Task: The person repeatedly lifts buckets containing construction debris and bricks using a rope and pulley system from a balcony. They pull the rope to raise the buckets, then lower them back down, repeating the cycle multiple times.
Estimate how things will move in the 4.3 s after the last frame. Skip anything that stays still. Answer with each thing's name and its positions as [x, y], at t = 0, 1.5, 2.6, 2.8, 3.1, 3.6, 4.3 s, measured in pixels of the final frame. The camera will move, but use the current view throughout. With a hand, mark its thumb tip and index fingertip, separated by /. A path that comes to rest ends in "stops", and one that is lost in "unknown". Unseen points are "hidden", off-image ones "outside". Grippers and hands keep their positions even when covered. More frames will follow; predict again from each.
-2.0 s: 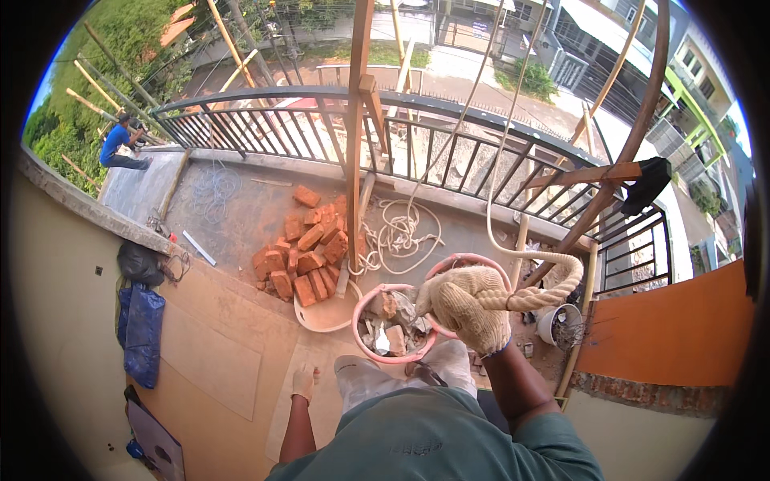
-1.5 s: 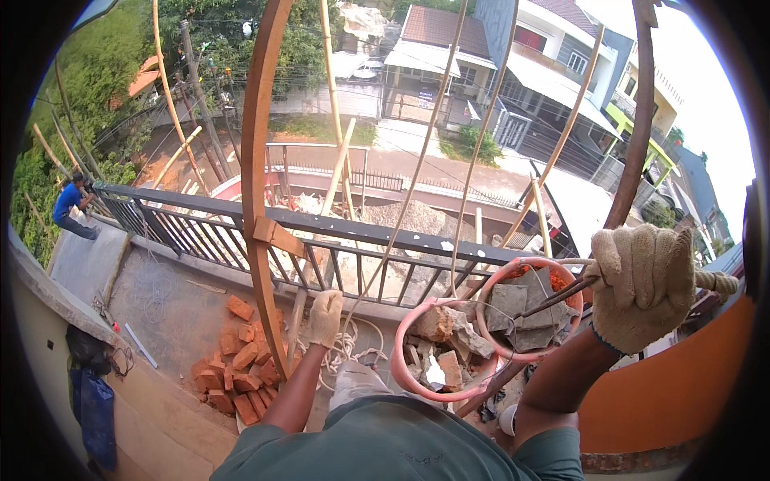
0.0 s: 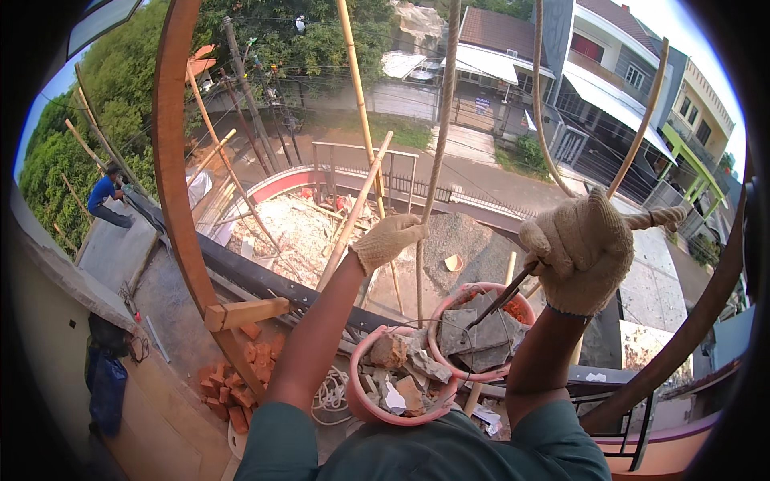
thick rope with metal hook: [529, 259] [431, 248] [453, 236] [441, 238] [434, 246] [415, 265] [389, 325]
pink bucket of mixed rubble: [402, 376] [420, 307] [447, 287] [442, 281] [431, 288] [432, 307] [434, 326]
pink bucket of concrete slabs: [481, 331] [463, 300] [469, 302] [465, 297] [453, 305] [450, 317] [449, 331]
left hand: [421, 229]/[419, 225] [219, 281]/[217, 284] [321, 89]/[324, 125] [319, 74]/[319, 103] [307, 179]/[307, 197] [256, 258]/[254, 267] [268, 317]/[257, 313]
right hand: [604, 189]/[602, 253] [438, 265]/[440, 269] [434, 245]/[432, 261] [422, 246]/[421, 265] [430, 247]/[423, 264] [427, 257]/[421, 275] [405, 304]/[405, 323]

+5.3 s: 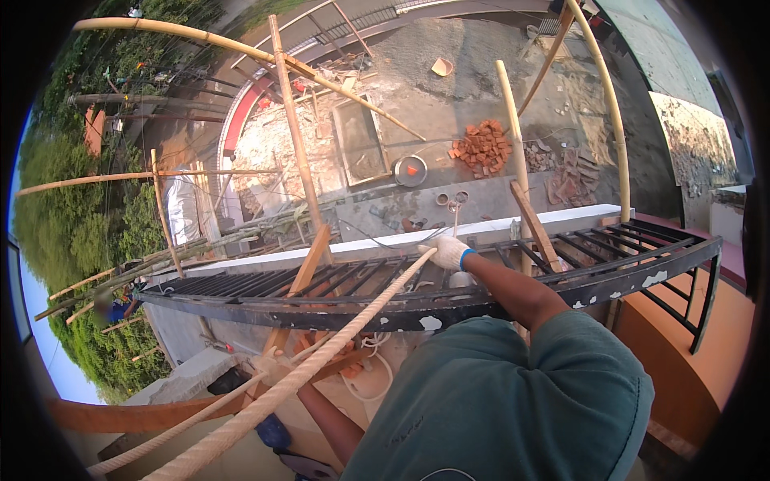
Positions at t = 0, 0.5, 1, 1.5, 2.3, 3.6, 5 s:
thick rope with metal hook: [415, 266] [415, 268] [413, 268] [441, 258] [414, 216] [313, 271] [313, 271]
left hand: [271, 349]/[254, 352] [269, 355]/[254, 355] [237, 370]/[230, 375] outside [154, 463]/[175, 457] [309, 297]/[312, 297] [329, 280]/[329, 291]
right hand: [421, 250]/[430, 254] [421, 253]/[430, 256] [418, 252]/[429, 256] [452, 250]/[458, 248] [429, 199]/[433, 203] [474, 260]/[483, 249] [408, 285]/[420, 284]

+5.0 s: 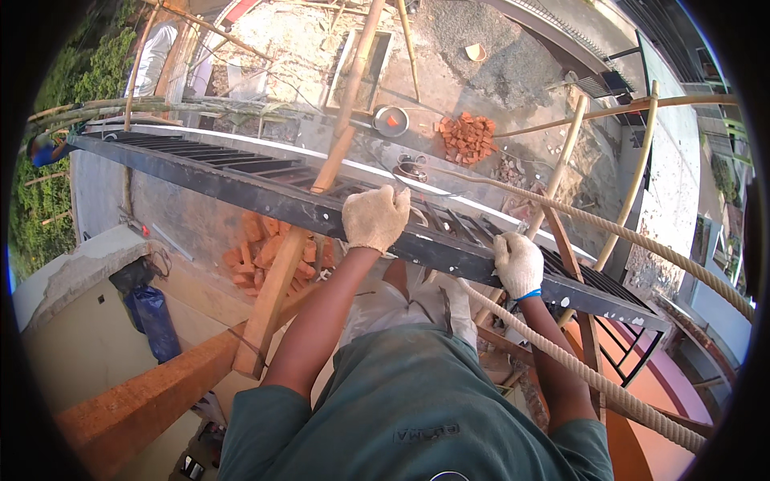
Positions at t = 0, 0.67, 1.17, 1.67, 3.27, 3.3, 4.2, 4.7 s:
thick rope with metal hook: [529, 196] [529, 196] [529, 196] hidden [342, 269] [340, 269] [364, 255] [552, 270]
left hand: [405, 192]/[388, 204] [408, 184]/[393, 195] [516, 160]/[512, 147] unknown
right hand: [499, 239]/[503, 242] [501, 230]/[506, 235] [501, 195]/[507, 199] [522, 207]/[525, 207] [524, 247]/[525, 255] [524, 247]/[525, 255] [549, 242]/[531, 235] unknown

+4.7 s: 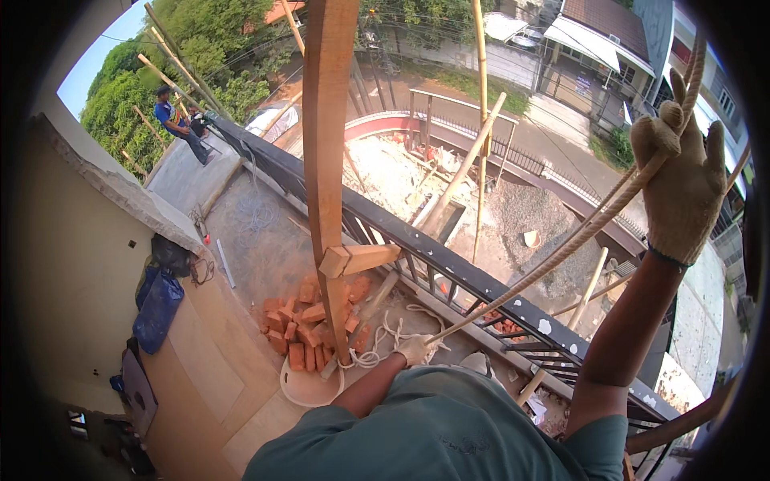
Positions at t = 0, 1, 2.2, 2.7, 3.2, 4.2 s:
thick rope with metal hook: [553, 259] [470, 320] [491, 308] [504, 297] [529, 265] [486, 164]
left hand: [436, 344]/[435, 344] [457, 331]/[455, 338] [456, 333]/[453, 338] [397, 344]/[396, 329] [437, 262]/[447, 259] [566, 64]/[557, 85]
right hand: [711, 127]/[657, 81] [484, 296]/[477, 293] [535, 262]/[515, 240] [603, 224]/[571, 235] [589, 191]/[565, 201] [542, 274]/[535, 274]

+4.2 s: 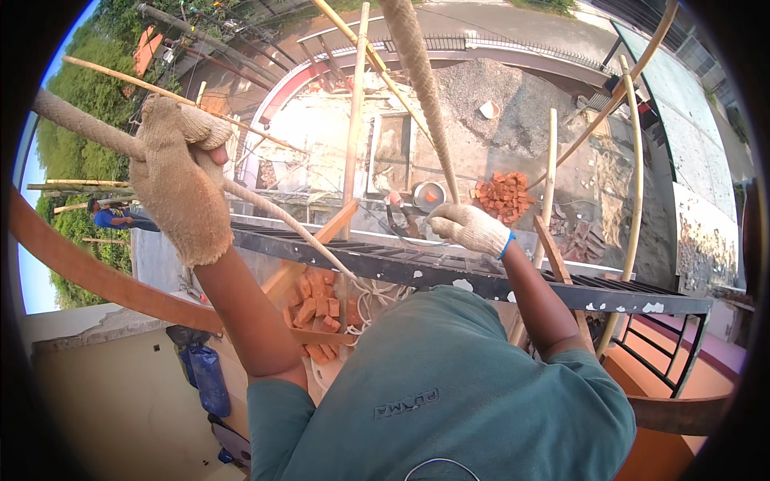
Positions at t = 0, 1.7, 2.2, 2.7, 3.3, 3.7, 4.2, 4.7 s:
thick rope with metal hook: [259, 202] [337, 257] [394, 235] outside [397, 414] [458, 469] [486, 430] [613, 398]
stack of empty pink buckets: hidden [451, 148] [565, 162] [428, 444] [423, 413] [430, 392] [430, 392] hidden
left hand: [158, 100]/[187, 117] [354, 346]/[360, 352] [331, 316]/[355, 325] [346, 316]/[351, 330] [343, 363]/[342, 364] [344, 368]/[336, 369] [326, 323]/[321, 331] [355, 305]/[353, 313]
right hand: [436, 227]/[434, 225] [512, 37]/[501, 64] unknown

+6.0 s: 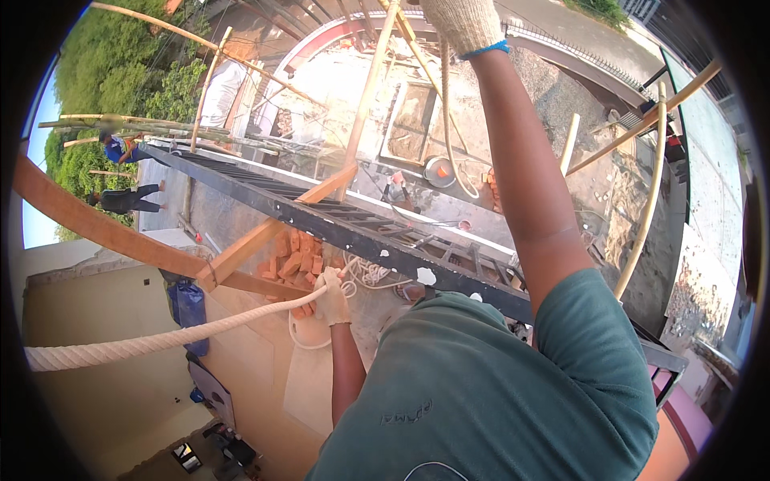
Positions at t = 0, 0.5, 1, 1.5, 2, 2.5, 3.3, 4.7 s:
thick rope with metal hook: [289, 304] [311, 293] [287, 291] [304, 278] [306, 272] [284, 249] [310, 201] [449, 180]
left hand: [328, 269]/[341, 274] [340, 285]/[350, 290] [321, 275]/[331, 279] [340, 264]/[351, 270] [346, 252]/[355, 270] [319, 229]/[331, 249] [347, 211]/[353, 233] [329, 233]/[331, 227]
right hand: outside [472, 92]/[473, 97] [445, 158]/[448, 154] [463, 178]/[467, 181] [453, 185]/[457, 194] [478, 190]/[479, 197] [476, 192]/[484, 193] [413, 243]/[432, 230]

